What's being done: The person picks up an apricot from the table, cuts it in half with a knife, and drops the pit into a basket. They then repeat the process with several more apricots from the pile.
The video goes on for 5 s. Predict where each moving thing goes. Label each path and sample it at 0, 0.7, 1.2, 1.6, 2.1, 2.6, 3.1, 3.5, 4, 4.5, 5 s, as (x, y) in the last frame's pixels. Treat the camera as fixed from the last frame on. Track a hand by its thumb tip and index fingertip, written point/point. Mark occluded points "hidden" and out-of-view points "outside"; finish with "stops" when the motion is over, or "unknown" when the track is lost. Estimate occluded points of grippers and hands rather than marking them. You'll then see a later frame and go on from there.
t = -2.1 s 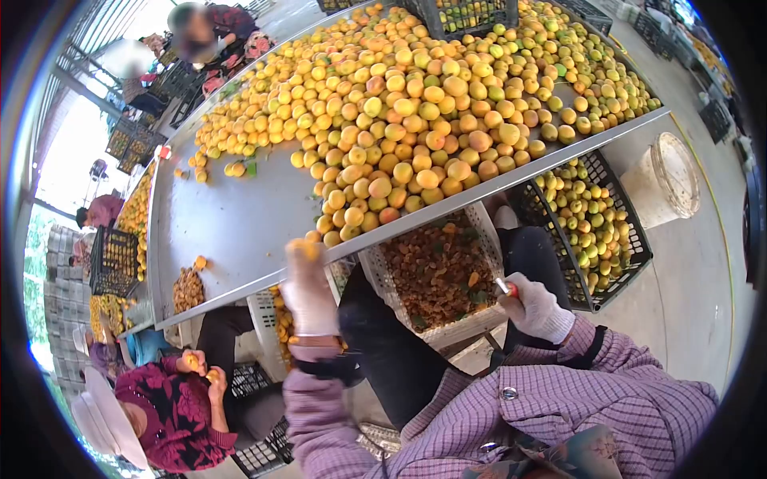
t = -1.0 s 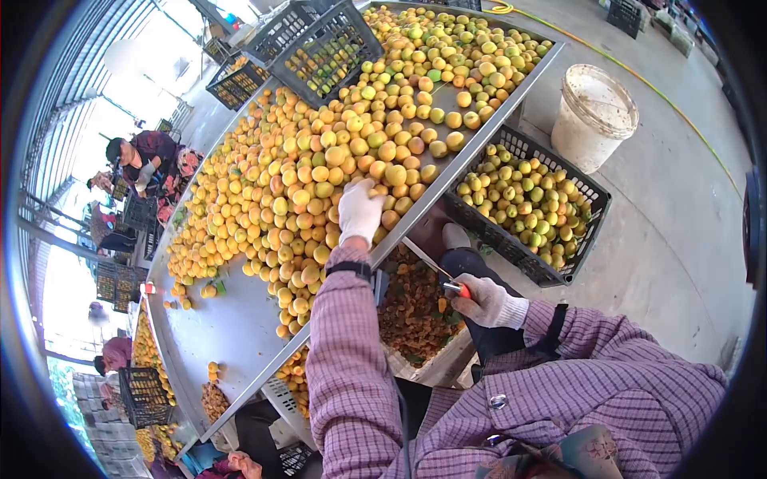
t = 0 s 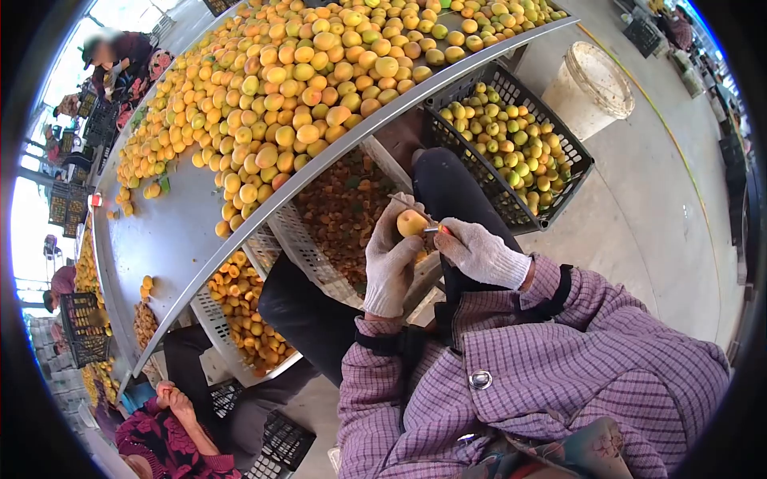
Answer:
small knife with red handle: (435, 229) (435, 244) (437, 247) (439, 247) (429, 243) (427, 233) (424, 233) (425, 229) (419, 230) (407, 233) (415, 232)
yellow-orange apricot: (411, 223) (399, 235) (416, 243) (442, 249) (432, 246) (400, 259) (394, 263) (399, 269) (398, 265) (394, 245) (406, 227)
left hand: (418, 237)/(407, 201) (406, 235)/(398, 207) (410, 243)/(410, 215) (420, 244)/(428, 216) (407, 234)/(428, 217) (390, 231)/(417, 214) (388, 231)/(408, 214) (392, 233)/(416, 231) (391, 232)/(415, 228) (379, 229)/(404, 219) (385, 223)/(407, 219)
right hand: (434, 239)/(438, 241) (443, 259)/(452, 252) (443, 265)/(447, 263) (436, 263)/(442, 263) (428, 257)/(437, 257) (425, 248)/(430, 241) (423, 242)/(426, 250) (429, 245)/(437, 253) (425, 245)/(429, 256) (412, 256)/(421, 254) (413, 248)/(425, 252)

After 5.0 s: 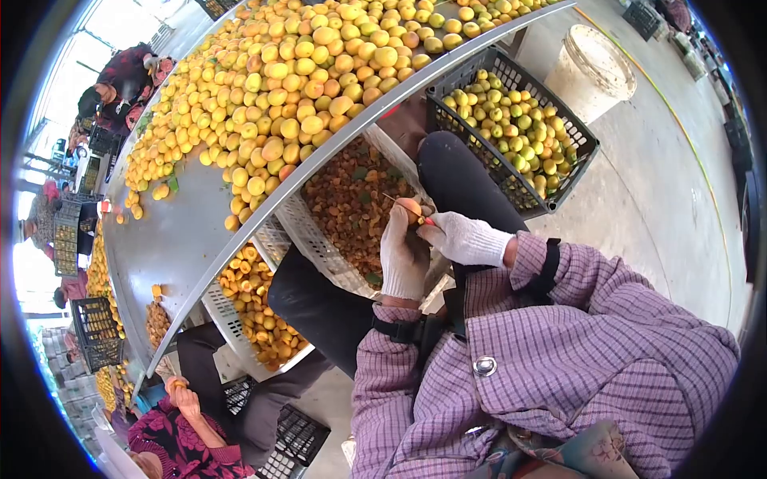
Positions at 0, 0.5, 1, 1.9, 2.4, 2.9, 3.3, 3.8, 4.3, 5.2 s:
small knife with red handle: (421, 217) (420, 228) (435, 172) (451, 165) (450, 151) (419, 200) (414, 217) (426, 231) (421, 221) (428, 223)
yellow-orange apricot: (409, 210) (381, 215) (200, 241) (174, 312) stops
yellow-orange apricot: hidden hidden hidden hidden (317, 78) (387, 205) (389, 220) (396, 220) stops
left hand: (389, 209)/(412, 204) (366, 210)/(406, 205) (210, 239)/(208, 236) (326, 90)/(310, 82) (329, 81)/(316, 69) (372, 215)/(381, 190) (371, 226)/(384, 201) (383, 225)/(394, 203) (397, 226)/(397, 204) (386, 226)/(404, 207)
right hand: (419, 233)/(432, 237) (421, 242)/(435, 238) (436, 194)/(440, 189) (453, 187)/(452, 177) (459, 169)/(455, 160) (430, 217)/(431, 224) (421, 237)/(425, 242) (435, 245)/(439, 242) (429, 237)/(439, 247) (433, 234)/(443, 237)

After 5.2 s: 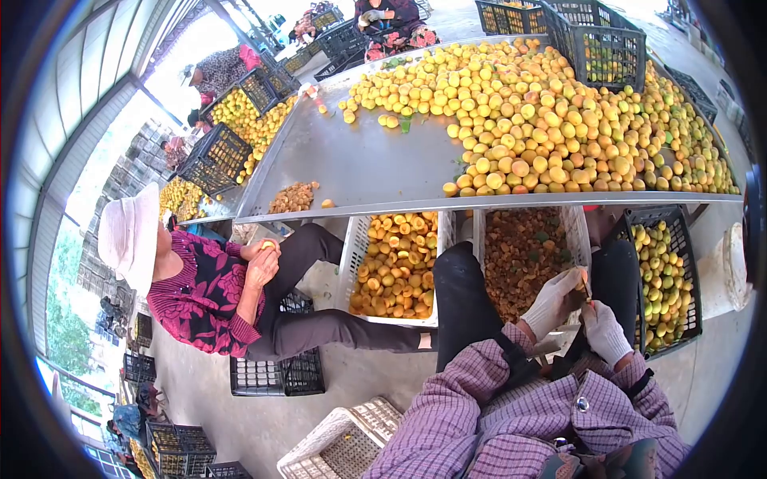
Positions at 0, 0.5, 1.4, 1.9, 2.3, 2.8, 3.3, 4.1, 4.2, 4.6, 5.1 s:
small knife with red handle: (588, 295) (585, 296) (586, 290) (582, 291) (582, 288) (582, 286) (575, 292) (574, 287) (574, 286) (576, 297) (612, 241)
yellow-orange apricot: (582, 278) (581, 280) (581, 280) (581, 277) (578, 276) (580, 276) (574, 273) (577, 270) (576, 269) (541, 237) (403, 184)
left hand: (576, 272)/(587, 271) (574, 270)/(587, 273) (574, 270)/(586, 272) (574, 270)/(585, 274) (569, 265)/(585, 273) (575, 268)/(583, 270) (562, 261)/(583, 269) (562, 261)/(586, 271) (560, 261)/(584, 271) (524, 230)/(544, 233) (406, 186)/(401, 183)
right hand: (588, 304)/(587, 312) (583, 301)/(584, 309) (583, 295)/(582, 306) (582, 298)/(580, 305) (579, 299)/(581, 305) (578, 297)/(575, 306) (570, 302)/(571, 307) (571, 299)/(572, 309) (571, 299)/(573, 307) (573, 306)/(577, 306) (607, 251)/(606, 254)

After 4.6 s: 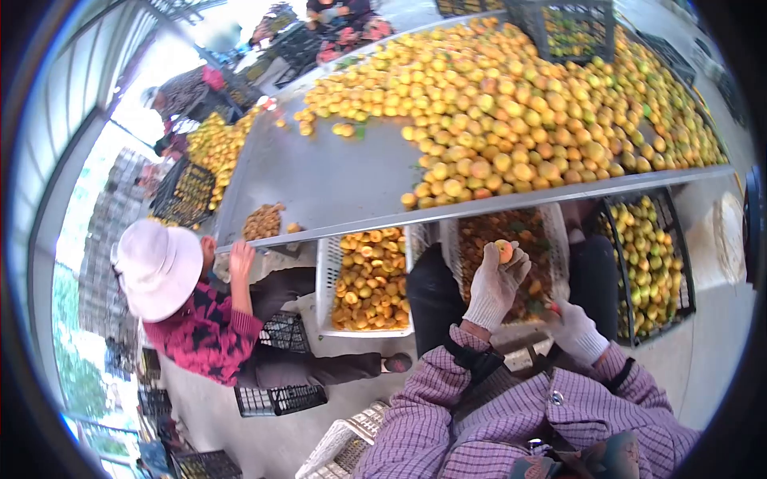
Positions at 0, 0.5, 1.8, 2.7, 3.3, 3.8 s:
small knife with red handle: (549, 305) (586, 243) (603, 243) (604, 245) (606, 247) (604, 240)
yellow-orange apricot: (503, 251) (362, 202) (299, 227) stops
left hand: (486, 243)/(509, 242) (364, 202)/(359, 198) (430, 196)/(419, 188) (572, 142)/(563, 128) (502, 149)/(491, 145) (499, 152)/(485, 149)
right hand: (546, 316)/(552, 313) (581, 254)/(581, 256) (595, 260)/(594, 258) (594, 260)/(597, 253) stops

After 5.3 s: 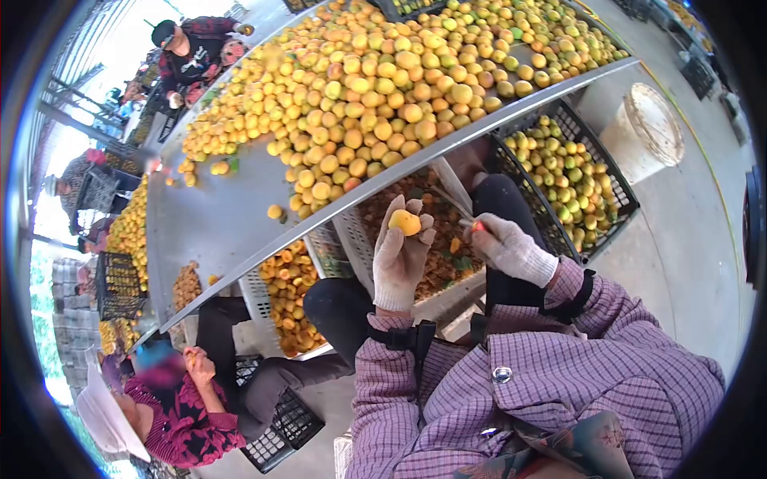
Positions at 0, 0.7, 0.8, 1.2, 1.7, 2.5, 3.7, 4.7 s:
small knife with red handle: (465, 216) (456, 253) (458, 255) (459, 241) (470, 254) (462, 222) (450, 262) (455, 270)
yellow-orange apricot: (404, 223) (420, 243) (423, 245) (442, 252) (447, 256) (413, 256) (423, 263) (430, 254)
left hand: (395, 231)/(402, 200) (432, 259)/(411, 213) (434, 260)/(419, 215) (448, 268)/(440, 221) (454, 269)/(460, 249) (425, 263)/(418, 237) (423, 268)/(430, 235) (430, 258)/(435, 237)
right hand: (473, 235)/(469, 239) (461, 272)/(463, 272) (463, 271)/(464, 273) (464, 261)/(466, 256) (469, 264)/(464, 261) (463, 236)/(472, 228) (451, 277)/(455, 276) (459, 288)/(464, 284)

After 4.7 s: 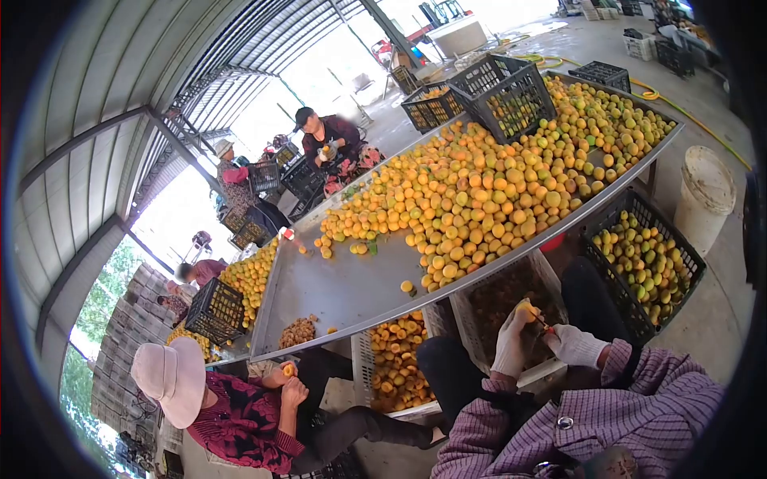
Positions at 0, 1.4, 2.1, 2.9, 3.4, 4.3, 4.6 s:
small knife with red handle: (544, 325) (542, 318) (544, 321) (547, 323) (568, 260) stops
yellow-orange apricot: (526, 311) (538, 308) (532, 303) (488, 288) (361, 299) (343, 308) (343, 308)
left hand: (526, 311)/(531, 301) (527, 305)/(543, 300) (526, 307)/(537, 299) (482, 293)/(497, 291) (369, 306)/(357, 302) (444, 263)/(429, 268) (446, 264)/(434, 264)
right hand: (545, 335)/(551, 339) (544, 332)/(553, 331) (543, 330)/(545, 318) (549, 334)/(552, 328) (565, 270)/(568, 269) stops

